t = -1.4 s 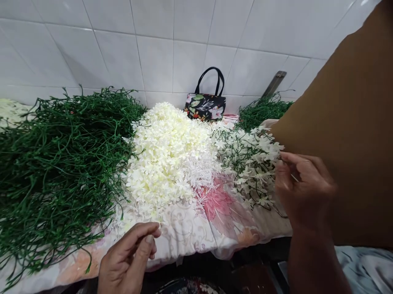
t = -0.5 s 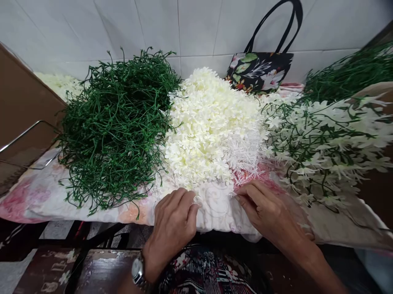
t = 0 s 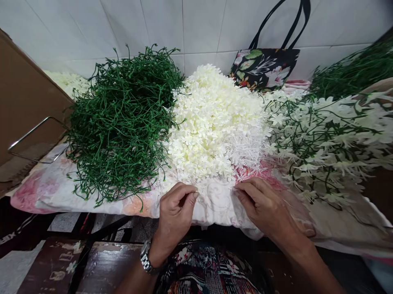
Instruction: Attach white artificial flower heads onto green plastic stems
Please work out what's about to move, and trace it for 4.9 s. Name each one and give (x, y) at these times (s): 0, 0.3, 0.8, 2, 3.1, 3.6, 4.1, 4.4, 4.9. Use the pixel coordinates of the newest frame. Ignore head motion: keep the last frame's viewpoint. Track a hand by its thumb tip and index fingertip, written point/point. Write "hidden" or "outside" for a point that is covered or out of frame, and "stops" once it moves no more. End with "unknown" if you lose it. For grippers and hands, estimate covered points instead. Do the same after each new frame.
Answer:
white artificial flower head: hidden (214, 199) (225, 203) (219, 217) hidden hidden hidden (276, 231) (232, 213)
left hand: (194, 192)/(199, 196) (206, 202)/(216, 201) (213, 202)/(219, 197) (218, 213)/(218, 222) (216, 201)/(215, 206) (217, 205)/(217, 212) (215, 203)/(215, 209) (246, 222)/(245, 225) (231, 214)/(229, 220)
right hand: (241, 190)/(237, 192) (231, 200)/(229, 206) (227, 197)/(226, 206) (223, 216)/(223, 218) (232, 202)/(228, 208) unknown

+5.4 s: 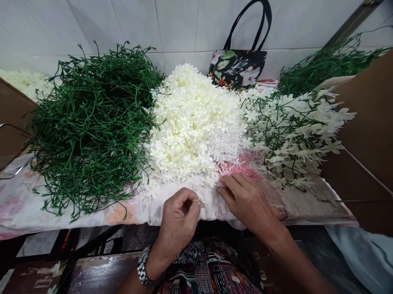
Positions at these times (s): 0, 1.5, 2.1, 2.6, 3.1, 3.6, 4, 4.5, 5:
white artificial flower head: (198, 202) (219, 200) (219, 202) (217, 203) (217, 202) (215, 205) (216, 199) (216, 198) (215, 206)
left hand: (196, 201)/(197, 208) (222, 200)/(220, 212) (221, 206)/(222, 212) (217, 206)/(217, 213) (219, 206)/(218, 211) (221, 206)/(220, 204) (217, 203)/(217, 199) (217, 203)/(219, 198) (219, 205)/(218, 207)
right hand: (225, 185)/(221, 188) (225, 196)/(224, 199) (224, 202)/(224, 205) (224, 204)/(221, 206) (224, 202)/(223, 208) (223, 203)/(220, 206) (223, 202)/(217, 201) (221, 198)/(218, 199) (220, 203)/(217, 206)

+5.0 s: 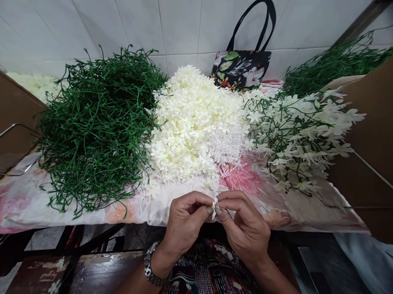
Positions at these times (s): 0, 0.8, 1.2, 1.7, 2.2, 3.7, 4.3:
white artificial flower head: (214, 207) (217, 212) (219, 200) hidden hidden (224, 201) (208, 222)
green plastic stem: hidden hidden hidden hidden (151, 163) (187, 198) (190, 220)
left hand: (218, 207)/(217, 209) (212, 208)/(218, 219) (154, 195)/(165, 197) (132, 183)/(141, 189) (150, 186)/(159, 186) (177, 206)/(188, 209) (195, 222)/(206, 225)
right hand: (220, 205)/(216, 208) (221, 214)/(217, 216) (221, 204)/(221, 204) unknown

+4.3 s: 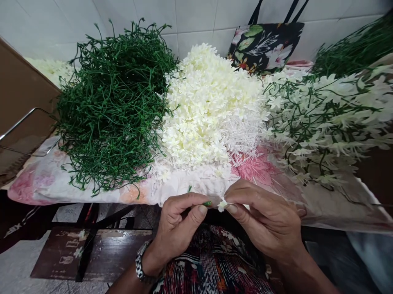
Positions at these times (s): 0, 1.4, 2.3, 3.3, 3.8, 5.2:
white artificial flower head: (222, 205) (209, 200) (212, 201) (211, 203) (209, 203) (215, 216)
green plastic stem: (203, 203) (200, 197) (202, 199) (197, 197) (197, 195) (194, 192)
left hand: (208, 205)/(219, 209) (205, 202)/(206, 220) (205, 203)/(203, 219) (205, 207)/(199, 222) (205, 206)/(200, 221) (204, 212)/(206, 232)
right hand: (226, 203)/(223, 208) (217, 201)/(214, 209) (218, 205)/(214, 205) (220, 204)/(214, 213) (217, 204)/(212, 213) (227, 215)/(220, 207)

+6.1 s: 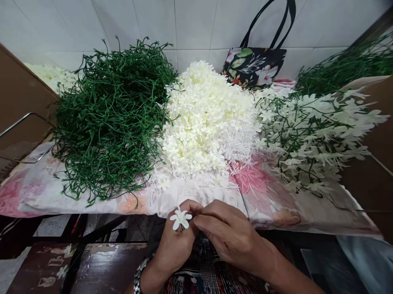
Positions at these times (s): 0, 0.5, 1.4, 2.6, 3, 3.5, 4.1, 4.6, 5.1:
white artificial flower head: (181, 218) (169, 200) (198, 175) (197, 215) (196, 213) (199, 217) (182, 198) (194, 210) (184, 207)
green plastic stem: (192, 219) (179, 193) (206, 181) hidden hidden hidden (188, 206) (205, 206) (209, 209)
white artificial flower head: hidden hidden (221, 186) (225, 206) (223, 206) (220, 205) (211, 202) (224, 199) (222, 205)
left hand: (208, 218)/(203, 221) (183, 194)/(187, 194) (225, 182)/(218, 183) (220, 203)/(228, 206) (222, 203)/(227, 205) (214, 205)/(224, 208) (212, 201)/(210, 206) (212, 205)/(220, 197) (211, 207)/(210, 213)
right hand: (205, 223)/(193, 227) (210, 183)/(206, 192) (247, 192)/(240, 193) (232, 204)/(227, 212) (229, 206)/(226, 212) (225, 205)/(223, 211) (216, 205)/(209, 199) (227, 200)/(225, 206) (224, 203)/(225, 212)

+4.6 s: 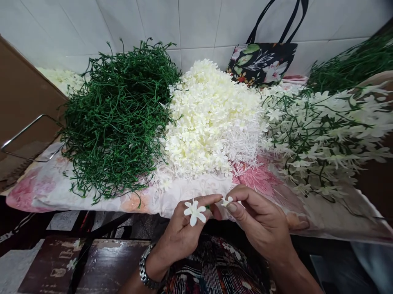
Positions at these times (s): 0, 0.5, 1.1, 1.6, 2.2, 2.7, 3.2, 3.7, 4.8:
white artificial flower head: (195, 212) (185, 208) (194, 222) (196, 209) (188, 204) (198, 216) (204, 219) (206, 218) hidden
white artificial flower head: (226, 202) (223, 208) (213, 211) (209, 204) (213, 205) (218, 208) (217, 206) (215, 204) hidden
left hand: (213, 207)/(222, 199) (212, 209)/(211, 215) (207, 211)/(215, 221) (204, 206)/(210, 213) (206, 205)/(209, 211) (206, 209)/(213, 217) (207, 210)/(213, 218) (207, 211)/(212, 219) (214, 202)/(222, 197)
right hand: (229, 202)/(227, 209) (226, 206)/(227, 215) (224, 208)/(219, 220) (218, 203)/(213, 213) (224, 212)/(219, 200) (226, 208)/(222, 214) (223, 206)/(220, 212) (221, 206)/(217, 212) outside

